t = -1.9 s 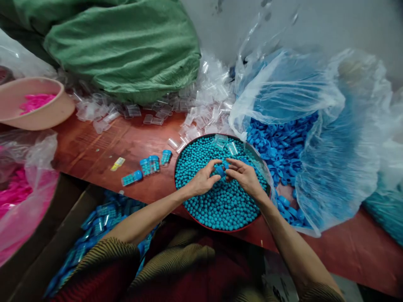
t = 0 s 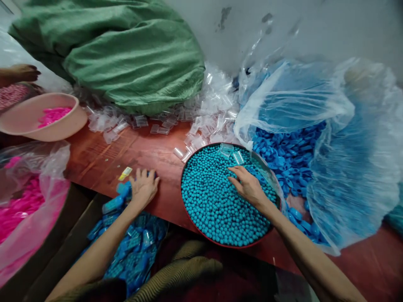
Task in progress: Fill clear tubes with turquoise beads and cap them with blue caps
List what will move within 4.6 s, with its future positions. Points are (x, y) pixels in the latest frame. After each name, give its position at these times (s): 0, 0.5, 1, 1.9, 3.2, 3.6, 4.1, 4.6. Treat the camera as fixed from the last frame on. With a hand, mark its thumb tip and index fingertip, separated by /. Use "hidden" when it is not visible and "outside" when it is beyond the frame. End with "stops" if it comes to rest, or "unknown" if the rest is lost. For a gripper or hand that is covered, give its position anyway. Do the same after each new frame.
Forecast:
bead-filled tube with blue cap: (160, 173) (145, 180) stops
bunch of clear tubes: (210, 134) (210, 134) (212, 130) (221, 150) (221, 160) (221, 178) (217, 181) (219, 181)
left hand: (159, 177)/(156, 171) (184, 139)/(181, 141) (202, 119)/(209, 125) (221, 144)/(218, 130) (211, 191)/(216, 184) (213, 190)/(215, 185) (211, 190)/(215, 177) (218, 191)/(219, 177)
right hand: (229, 177)/(226, 168) (219, 140)/(215, 135) unknown

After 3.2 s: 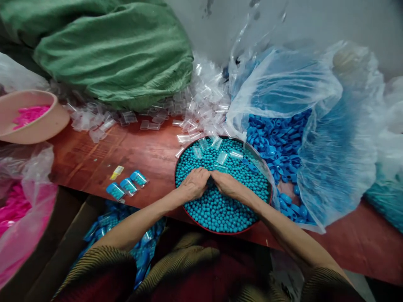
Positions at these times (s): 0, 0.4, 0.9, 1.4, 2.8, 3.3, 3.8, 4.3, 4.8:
bunch of clear tubes: (214, 153) (215, 171) (212, 174) (213, 174) hidden (212, 178) (213, 176) (216, 175) (217, 175)
right hand: (215, 180)/(208, 179) (220, 159)/(219, 152) (214, 168)/(205, 163) (217, 163)/(215, 162) (207, 167)/(212, 155) (197, 159)/(191, 150) (216, 165)/(213, 164) (218, 165)/(214, 165) (218, 184)/(219, 188)

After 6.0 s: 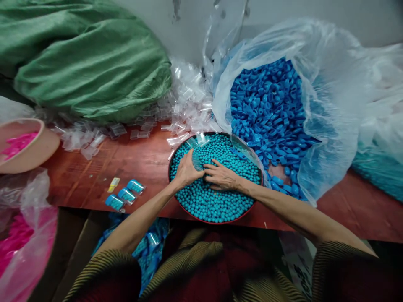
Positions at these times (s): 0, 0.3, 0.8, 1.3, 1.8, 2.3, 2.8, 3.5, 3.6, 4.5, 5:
bunch of clear tubes: (198, 161) (200, 170) (202, 168) (204, 166) (204, 165) (203, 166) (206, 171) (207, 169) (208, 169) hidden hidden
handful of blue caps: hidden hidden hidden hidden hidden hidden (254, 135) (232, 154) stops
left hand: (203, 172)/(194, 150) (203, 180)/(198, 159) (204, 179)/(198, 159) unknown
right hand: (209, 188)/(205, 183) (215, 143)/(211, 144) (212, 141)/(211, 149) (207, 150)/(202, 151) (207, 145)/(206, 150) (223, 153)/(221, 152) (242, 137)/(242, 135) (235, 149)/(227, 148) (238, 150)/(229, 149) (232, 172)/(223, 167) (228, 175)/(230, 174)

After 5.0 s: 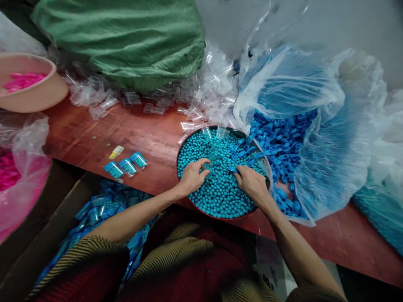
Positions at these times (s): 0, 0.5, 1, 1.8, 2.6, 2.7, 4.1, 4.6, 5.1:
clear tube of turquoise beads: (207, 168) (210, 172) (221, 174) (223, 173) (222, 177) (222, 173) (151, 164) stops
clear tube of turquoise beads: hidden hidden hidden hidden hidden hidden (209, 161) (213, 160) (216, 166)
blue cap: (233, 170) (239, 169) (231, 172) (227, 169) (224, 175) (224, 170) (155, 159) stops
left hand: (207, 170)/(209, 163) (202, 176)/(205, 180) (223, 179)/(221, 174) (228, 175)/(224, 169) (222, 179)/(223, 169) (221, 178)/(223, 166) (207, 167)/(208, 161) (214, 164)/(216, 163) (223, 164)/(219, 164)
right hand: (235, 173)/(237, 173) (241, 174)/(240, 172) (232, 174)/(229, 170) (232, 174)/(227, 171) (230, 173)/(227, 160) (227, 173)/(225, 161) (240, 164)/(232, 162) (240, 159)/(236, 159) (232, 164)/(233, 163)

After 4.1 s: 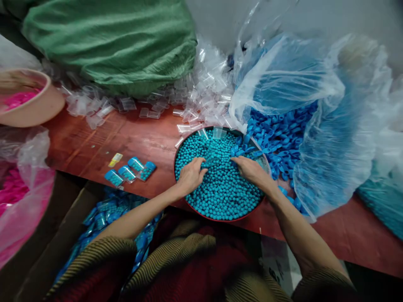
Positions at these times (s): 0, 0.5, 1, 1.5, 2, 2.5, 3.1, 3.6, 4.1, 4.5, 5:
clear tube of turquoise beads: (207, 164) (210, 162) (213, 169) (213, 171) (212, 173) (215, 172) (215, 173) (215, 174) (216, 172) (215, 180) (163, 168)
blue cap: hidden hidden hidden (231, 163) (229, 166) (219, 168) (217, 169) (218, 171) (216, 169) (216, 174) (166, 167)
left hand: (205, 169)/(205, 163) (212, 166)/(214, 164) (219, 167)/(216, 165) (217, 171)/(216, 168) (216, 173)/(214, 170) (219, 173)/(219, 163) (219, 175)/(220, 162) (216, 175)/(217, 166) (216, 178)/(218, 161) (219, 177)/(219, 171) (167, 167)/(168, 158)
right hand: (238, 164)/(230, 162) (237, 159)/(234, 159) (230, 164)/(231, 163) (232, 163)/(229, 153) (228, 166)/(231, 166) (224, 169)/(218, 167) (225, 173)/(218, 169) (223, 176)/(223, 169) (211, 185)/(215, 162) (205, 187)/(217, 165) (229, 170)/(231, 164)

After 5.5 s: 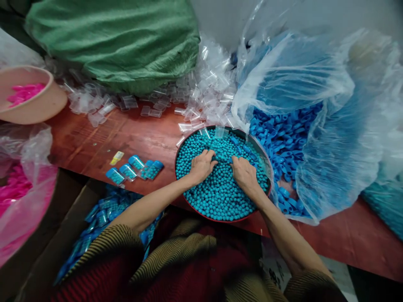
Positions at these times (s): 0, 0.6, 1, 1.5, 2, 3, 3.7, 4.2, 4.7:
clear tube of turquoise beads: (215, 159) (212, 158) (215, 162) (217, 165) (216, 171) (216, 176) (152, 166) (158, 175) (158, 175)
blue cap: (231, 160) (228, 157) (226, 159) (219, 161) (217, 168) (217, 169) (187, 173) (165, 175) (165, 175)
left hand: (217, 162)/(216, 156) (213, 162)/(214, 160) (214, 165)/(214, 164) (218, 166)/(219, 153) (217, 170)/(220, 162) (221, 172)/(220, 166) (162, 161)/(160, 154) (216, 160)/(214, 152) (217, 159)/(217, 155)
right hand: (233, 164)/(233, 162) (230, 160)/(226, 156) (230, 163)/(225, 158) (225, 164)/(220, 163) (222, 172)/(218, 169) (207, 184)/(215, 160) (261, 170)/(253, 163) (235, 163)/(237, 158) (232, 159)/(232, 156)

